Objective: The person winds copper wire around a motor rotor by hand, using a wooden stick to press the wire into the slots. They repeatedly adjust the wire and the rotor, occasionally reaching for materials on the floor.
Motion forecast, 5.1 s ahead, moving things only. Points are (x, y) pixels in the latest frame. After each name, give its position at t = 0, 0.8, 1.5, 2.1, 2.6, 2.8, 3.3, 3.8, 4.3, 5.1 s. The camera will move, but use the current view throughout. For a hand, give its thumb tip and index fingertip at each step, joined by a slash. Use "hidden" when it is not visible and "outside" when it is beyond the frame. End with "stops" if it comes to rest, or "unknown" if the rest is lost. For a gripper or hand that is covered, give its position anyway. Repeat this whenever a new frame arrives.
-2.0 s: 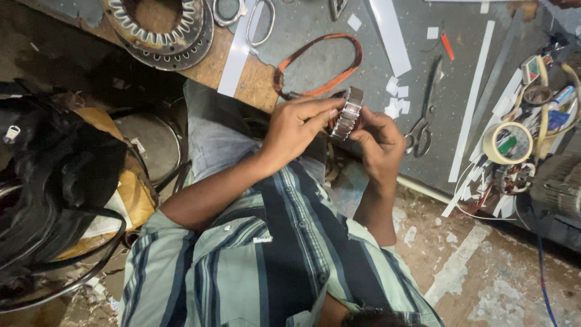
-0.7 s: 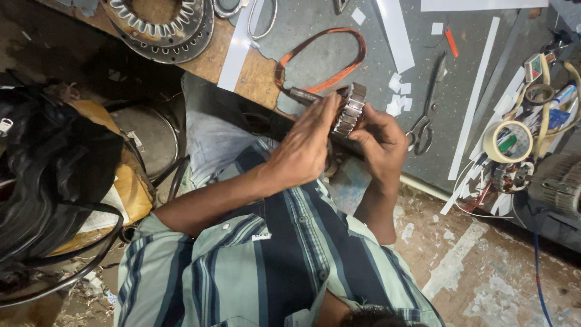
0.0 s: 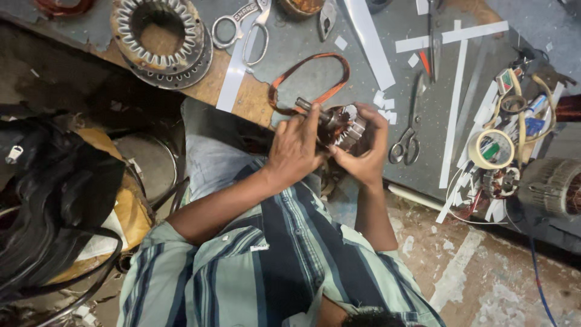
slotted metal motor rotor with shaft: (346, 129) (344, 126) (344, 127) (348, 130) (364, 134) stops
copper wire coil loop: (310, 84) (310, 84) (314, 72) (318, 42) (342, 89) (345, 80) (360, 82) (336, 72) (352, 104) (339, 135)
left hand: (329, 154)/(313, 104) (327, 150)/(316, 96) (298, 63)/(295, 52) (295, 64)/(298, 37) (283, 95)/(295, 37) (283, 90)/(299, 47) (344, 85)/(360, 52) (342, 108)/(344, 95) (316, 126)/(329, 117) (305, 152)/(317, 144)
right hand: (330, 147)/(362, 112) (326, 146)/(357, 103) (325, 147)/(357, 109) (324, 152)/(359, 99) (372, 68)/(362, 51) (399, 50)/(381, 44) (407, 47)/(391, 34) (410, 54)/(385, 42) (426, 106)/(408, 89) (343, 162)/(346, 156)

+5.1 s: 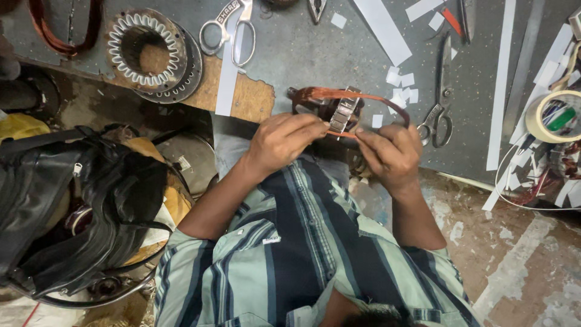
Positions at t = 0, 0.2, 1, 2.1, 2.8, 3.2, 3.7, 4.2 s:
left hand: (313, 133)/(323, 124) (309, 128)/(319, 122) (325, 107)/(333, 90) (330, 86)/(342, 74) (330, 128)/(344, 79) (324, 124)/(338, 86) (394, 163)/(412, 123) (395, 142)/(401, 99)
right hand: (358, 139)/(359, 133) (354, 139)/(351, 134) (351, 133)/(356, 126) (373, 107)/(374, 93) (369, 108)/(367, 97) (360, 140)/(362, 100) (377, 144)/(387, 133) (430, 134)/(425, 131)

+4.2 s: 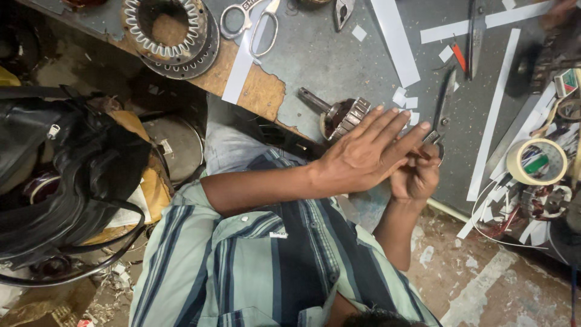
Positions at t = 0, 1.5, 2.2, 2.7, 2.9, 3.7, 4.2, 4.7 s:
copper wire coil loop: hidden (389, 144) (407, 162) (407, 156) (408, 156) (384, 142) (405, 165) (355, 129)
left hand: (401, 160)/(418, 121) (309, 108)/(327, 83) (391, 158)/(415, 146) (398, 159)/(417, 121) (392, 157)/(414, 122) (284, 101)/(294, 96) (395, 152)/(406, 137) (368, 180)/(384, 170)
right hand: (427, 160)/(422, 156) (436, 167)/(423, 171) (442, 173)/(417, 163) (428, 166)/(414, 157) (430, 168)/(415, 171) (441, 171)/(416, 166) (423, 187)/(409, 168) (360, 174)/(361, 148)

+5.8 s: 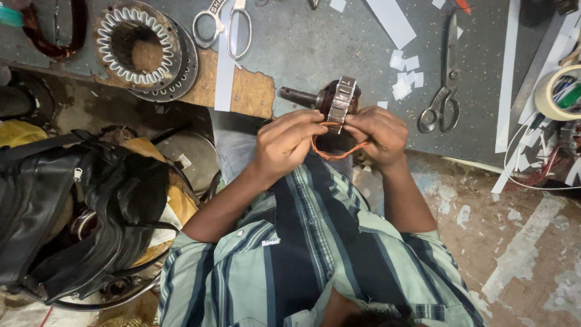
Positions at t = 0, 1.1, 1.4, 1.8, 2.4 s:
copper wire coil loop: (339, 141) (349, 111) (347, 108) (341, 103) (340, 113)
left hand: (312, 129)/(322, 124) (320, 107)/(338, 83) (321, 109)/(339, 90) (321, 107)/(330, 96) (321, 103)/(321, 94)
right hand: (343, 125)/(350, 119) (358, 129)/(368, 101) (358, 121)/(354, 100) (352, 109)/(353, 99) (355, 114)/(346, 102)

